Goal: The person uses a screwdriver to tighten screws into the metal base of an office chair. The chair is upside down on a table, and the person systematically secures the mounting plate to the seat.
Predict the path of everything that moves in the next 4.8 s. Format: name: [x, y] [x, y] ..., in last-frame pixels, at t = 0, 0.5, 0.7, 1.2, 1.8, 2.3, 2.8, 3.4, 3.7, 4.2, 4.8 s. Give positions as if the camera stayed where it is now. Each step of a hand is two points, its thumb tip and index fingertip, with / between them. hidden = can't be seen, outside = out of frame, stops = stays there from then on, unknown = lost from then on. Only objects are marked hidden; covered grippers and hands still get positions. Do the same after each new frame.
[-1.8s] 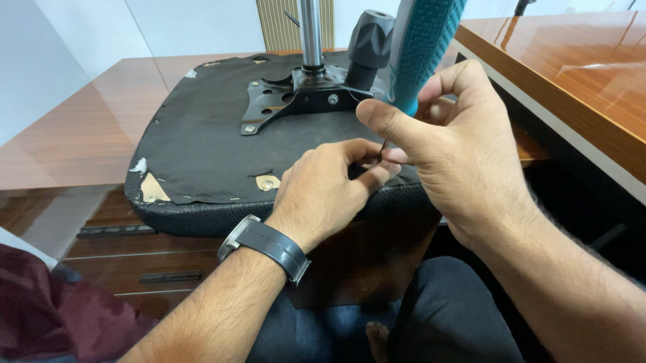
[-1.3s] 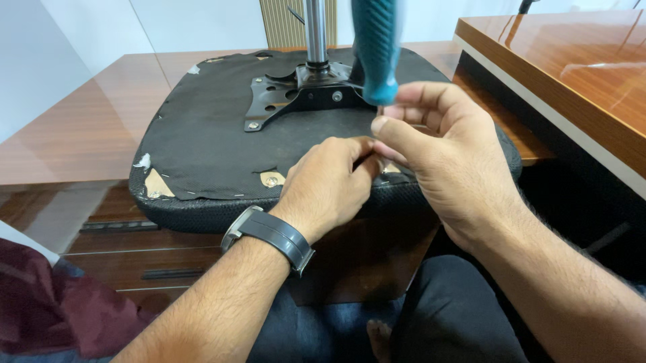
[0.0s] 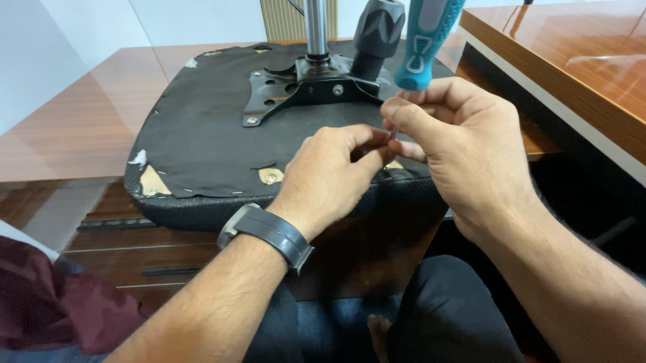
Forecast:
teal-handled screwdriver: [415, 67] [390, 61] [387, 60] [370, 65] [381, 68] [383, 71] [404, 70] [397, 72] [409, 76] [407, 63] [376, 59]
left hand: [392, 150]/[390, 144] [384, 152]/[392, 151] [378, 154]/[390, 157] [383, 151]/[387, 153] [385, 152]/[392, 153] [390, 153]/[386, 153] [386, 155]/[392, 159] [388, 157]/[387, 155] [391, 150]/[391, 150] [399, 154]/[393, 155] [390, 153]/[396, 157]
right hand: [394, 108]/[396, 105] [388, 100]/[372, 100] [387, 98]/[369, 99] [373, 113]/[373, 110] [383, 111]/[370, 105] [383, 121]/[379, 113] [396, 117]/[389, 102] [389, 120]/[386, 120] [386, 123]/[389, 113] [392, 114]/[389, 119] [376, 109]/[371, 115]

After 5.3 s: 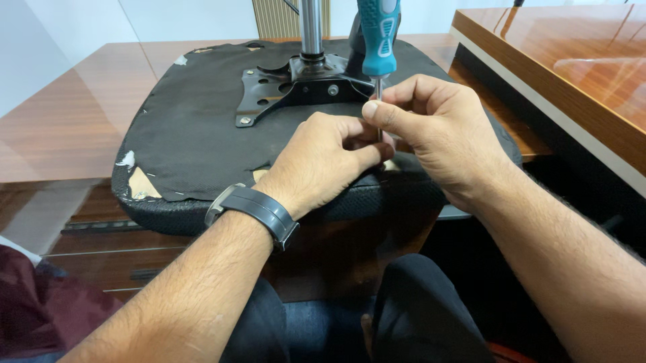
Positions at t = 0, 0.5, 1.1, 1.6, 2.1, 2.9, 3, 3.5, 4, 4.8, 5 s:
teal-handled screwdriver: [380, 58] [380, 59] [386, 59] [375, 65] [381, 63] [382, 66] [383, 68] [383, 68] [376, 72] [386, 66] [385, 65]
right hand: [372, 111]/[376, 111] [379, 102]/[370, 109] [389, 101]/[373, 101] [373, 112]/[370, 117] [387, 100]/[369, 106] [386, 105]/[372, 114] [380, 105]/[375, 112] [385, 105]/[374, 112] [381, 109]/[365, 112] [389, 104]/[379, 110] [390, 103]/[373, 109]

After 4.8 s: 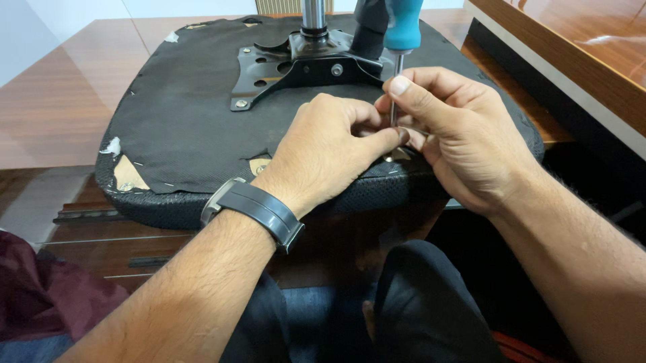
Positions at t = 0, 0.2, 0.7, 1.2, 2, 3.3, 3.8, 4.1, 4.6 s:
right hand: [404, 85]/[391, 91] [406, 83]/[385, 90] [406, 90]/[380, 92] [397, 87]/[387, 94] [405, 89]/[376, 86] [411, 83]/[382, 90] [409, 84]/[377, 88] [399, 82]/[392, 91] [407, 78]/[386, 91]

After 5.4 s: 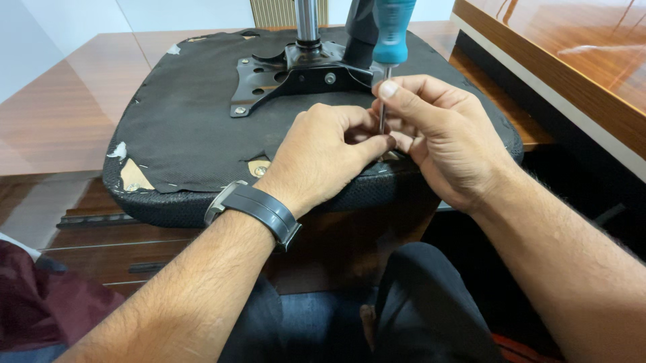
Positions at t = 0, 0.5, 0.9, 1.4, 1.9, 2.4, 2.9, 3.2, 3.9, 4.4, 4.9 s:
teal-handled screwdriver: [390, 49] [394, 48] [394, 47] [388, 50] [384, 54] [386, 50] [389, 52] [383, 49] [371, 47] [375, 47] [396, 50]
right hand: [391, 88]/[381, 97] [390, 87]/[386, 91] [406, 86]/[380, 96] [391, 93]/[379, 100] [376, 100]/[371, 109] [387, 91]/[357, 95] [386, 94]/[379, 97] [390, 88]/[372, 95] [374, 93]/[364, 92] [378, 88]/[353, 94] [378, 94]/[386, 96]

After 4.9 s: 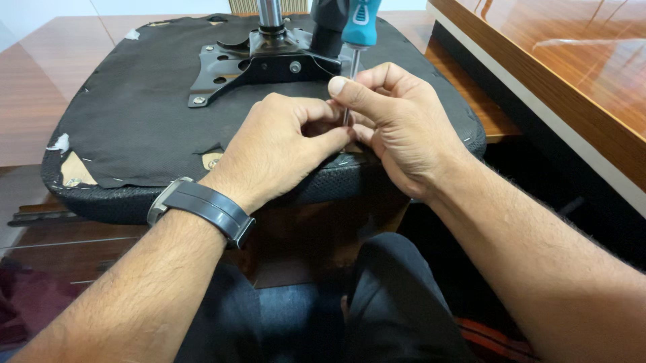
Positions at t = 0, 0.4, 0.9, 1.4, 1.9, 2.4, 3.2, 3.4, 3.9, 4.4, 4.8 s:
teal-handled screwdriver: [359, 34] [343, 36] [372, 42] [346, 36] [343, 34] [338, 37] [358, 33] [355, 35] [355, 31] stops
right hand: [342, 82]/[352, 85] [344, 80]/[328, 87] [344, 80]/[362, 83] [351, 75]/[329, 77] [345, 77]/[339, 90] [341, 87]/[342, 84] [344, 86]/[343, 79] [343, 86]/[353, 86] [345, 86]/[344, 83] [348, 78]/[336, 86] [346, 84]/[347, 86]

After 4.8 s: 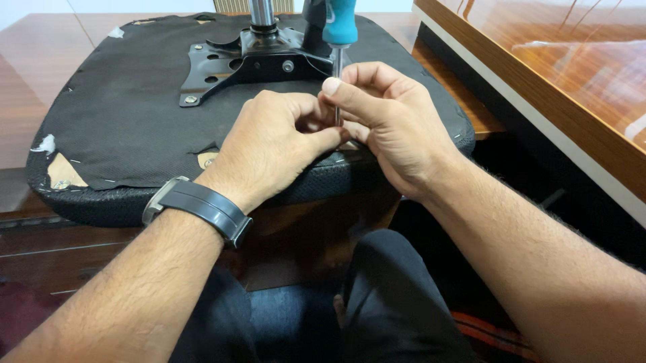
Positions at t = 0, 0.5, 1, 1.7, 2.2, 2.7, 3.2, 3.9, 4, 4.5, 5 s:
teal-handled screwdriver: [340, 32] [343, 32] [340, 28] [342, 27] [357, 32] [330, 37] [349, 32] [360, 36] [355, 35] [356, 35] [362, 32]
right hand: [337, 83]/[338, 85] [337, 80]/[344, 84] [343, 79]/[331, 78] [337, 77]/[339, 85] [345, 75]/[325, 81] [338, 80]/[314, 94] [352, 73]/[325, 83] [352, 68]/[328, 82] [359, 65]/[325, 77] [342, 77]/[353, 88] [352, 62]/[331, 79]

